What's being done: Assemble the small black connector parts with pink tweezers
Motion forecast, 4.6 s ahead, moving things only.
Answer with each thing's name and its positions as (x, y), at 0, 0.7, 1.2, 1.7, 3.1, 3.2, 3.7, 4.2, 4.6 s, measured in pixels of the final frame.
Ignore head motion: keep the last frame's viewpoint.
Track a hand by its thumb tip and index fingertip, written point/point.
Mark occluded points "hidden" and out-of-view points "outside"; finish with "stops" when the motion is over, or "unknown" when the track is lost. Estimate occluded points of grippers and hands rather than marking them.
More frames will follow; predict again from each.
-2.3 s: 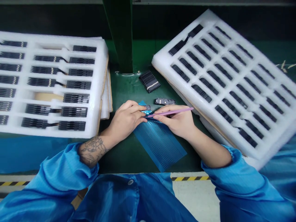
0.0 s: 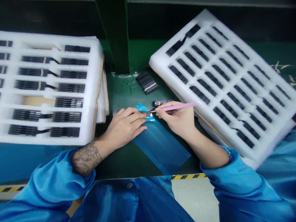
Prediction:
pink tweezers: (173, 108) (174, 108) (174, 108) (170, 114) (159, 132) (163, 127) (163, 126) (162, 125) (180, 136)
blue adhesive film sheet: (161, 142) (161, 142) (161, 142) (161, 142) (157, 156) (158, 151) stops
small black connector part: (145, 114) (146, 114) (143, 115) (144, 118) outside outside hidden hidden hidden
small black connector part: (162, 103) (162, 103) (162, 104) (159, 111) (10, 116) outside hidden hidden hidden
left hand: (146, 127)/(146, 120) (146, 127)/(145, 121) (140, 119)/(142, 112) (144, 122)/(144, 117) (29, 126)/(9, 107) outside (7, 104)/(19, 99) (33, 92)/(31, 89) (58, 129)/(35, 121)
right hand: (155, 109)/(157, 109) (155, 110)/(158, 110) (164, 109)/(162, 108) (161, 115)/(166, 119) (148, 136)/(156, 133) (148, 132)/(156, 130) (150, 129)/(158, 127) (149, 129)/(157, 127) (150, 143)/(171, 143)

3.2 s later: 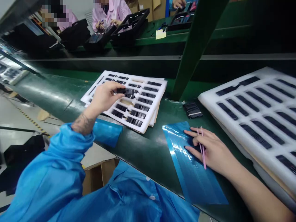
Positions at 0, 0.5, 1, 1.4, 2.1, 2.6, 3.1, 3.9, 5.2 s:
pink tweezers: (203, 148) (203, 148) (202, 146) (220, 153) (220, 140) (216, 138) (217, 141) (214, 141) (210, 139)
blue adhesive film sheet: (193, 164) (194, 162) (194, 162) (194, 162) (190, 158) (178, 157) (178, 154) stops
small black connector part: hidden hidden hidden (148, 105) (203, 127) (193, 129) (186, 123) stops
small black connector part: hidden hidden hidden (150, 107) (203, 128) hidden hidden hidden hidden
left hand: (125, 99)/(126, 93) (122, 100)/(124, 99) (129, 98)/(127, 96) (152, 113)/(147, 108) (183, 144)/(184, 136) (180, 139)/(184, 134) (181, 148)/(182, 138) (179, 142)/(180, 134) (182, 140)/(181, 138)
right hand: (186, 148)/(195, 148) (188, 146)/(197, 147) (187, 146)/(196, 146) (189, 149)/(210, 155) (205, 136)/(214, 140) (203, 137)/(205, 138) (196, 142)/(195, 138) (193, 141)/(192, 137) (189, 139)/(192, 136)

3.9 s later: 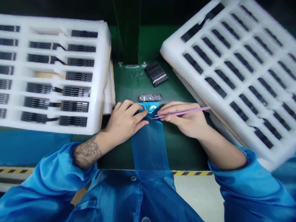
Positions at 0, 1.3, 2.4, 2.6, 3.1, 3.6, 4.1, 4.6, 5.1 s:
pink tweezers: (182, 113) (178, 110) (192, 96) (197, 97) (193, 95) stops
blue adhesive film sheet: (149, 142) (149, 142) (155, 141) stops
small black connector part: (150, 97) (150, 97) (153, 98) (156, 102) (154, 104) stops
left hand: (147, 121)/(147, 111) (150, 119)/(149, 115) (147, 103)/(148, 99) (147, 109)/(150, 105) (148, 112)/(149, 111) stops
right hand: (161, 120)/(159, 114) (157, 117)/(159, 112) (172, 95)/(176, 95) (176, 95)/(179, 95) (171, 93)/(174, 95) stops

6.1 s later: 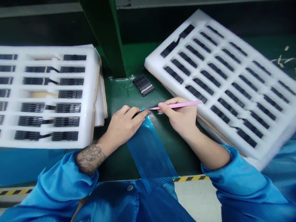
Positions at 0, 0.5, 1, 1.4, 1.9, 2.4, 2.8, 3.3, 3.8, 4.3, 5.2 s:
pink tweezers: (176, 105) (160, 113) (170, 113) (164, 122) (164, 121) (165, 120) (165, 120) (168, 116) (175, 107) (171, 108) (170, 109)
small black connector part: (144, 112) (145, 114) (151, 106) stops
small black connector part: hidden (142, 116) (136, 108) (137, 108) (138, 109) (138, 108) (138, 108) (138, 108) (140, 110) (141, 114) (140, 114)
left hand: (143, 119)/(146, 111) (143, 119)/(142, 110) (140, 128)/(140, 118) (141, 130)/(141, 121) (143, 130)/(141, 121) (143, 130)/(141, 121) (143, 129)/(142, 121) (143, 133)/(142, 121) (137, 117)/(138, 113) (139, 121)/(141, 117) (139, 120)/(144, 114)
right hand: (157, 103)/(161, 106) (150, 118)/(151, 118) (165, 116)/(155, 107) (152, 129)/(151, 122) (148, 125)/(150, 122) (149, 125)/(149, 123) (149, 125)/(150, 122) (153, 119)/(154, 118) (161, 105)/(162, 107) (155, 107)/(156, 109) (153, 107)/(155, 109)

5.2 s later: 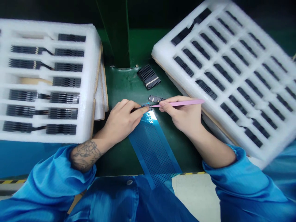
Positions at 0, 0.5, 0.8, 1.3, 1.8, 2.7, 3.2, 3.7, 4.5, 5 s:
pink tweezers: (178, 104) (188, 106) (167, 113) (187, 113) (173, 117) (171, 115) (170, 115) (186, 103) (180, 103) (180, 103)
blue adhesive film sheet: (153, 147) (153, 147) (153, 147) (153, 147) (152, 145) (153, 145) (154, 144) (160, 148) stops
left hand: (142, 114)/(147, 109) (142, 115)/(147, 107) (142, 115)/(144, 108) (138, 113)/(143, 112) (144, 123)/(144, 115) (148, 125)/(144, 117) (148, 125)/(144, 117) (147, 128)/(145, 116) (144, 116)/(146, 112) (144, 115)/(146, 112)
right hand: (159, 101)/(161, 104) (167, 102)/(163, 101) (157, 114)/(156, 115) (174, 113)/(162, 101) (155, 125)/(155, 117) (151, 120)/(152, 116) (151, 119)/(152, 117) (164, 102)/(167, 102) (159, 104)/(161, 103) (159, 103)/(161, 103)

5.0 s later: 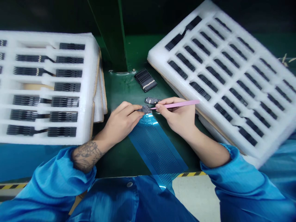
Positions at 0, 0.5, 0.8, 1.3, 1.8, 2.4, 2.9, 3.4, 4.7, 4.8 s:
pink tweezers: (175, 105) (175, 105) (175, 105) (175, 105) (157, 117) (180, 120) (164, 105) (165, 89) (176, 122) (177, 122)
small black connector part: (143, 110) (143, 110) (144, 110) (142, 110) (144, 114) (145, 113) (146, 112) (136, 109) (139, 115) (139, 115)
left hand: (142, 117)/(144, 114) (142, 117)/(144, 114) (142, 117)/(144, 114) (142, 117)/(147, 111) (143, 120)/(145, 115) (143, 119)/(145, 114) (143, 117)/(142, 114) (133, 115)/(133, 107) (142, 132)/(141, 123) (142, 131)/(141, 124)
right hand: (155, 105)/(157, 105) (155, 105)/(157, 105) (155, 105)/(157, 105) (155, 105)/(157, 105) (150, 119)/(148, 116) (165, 126)/(167, 127) (158, 112)/(157, 115) (163, 102)/(156, 98) (167, 123)/(159, 115) (169, 123)/(163, 114)

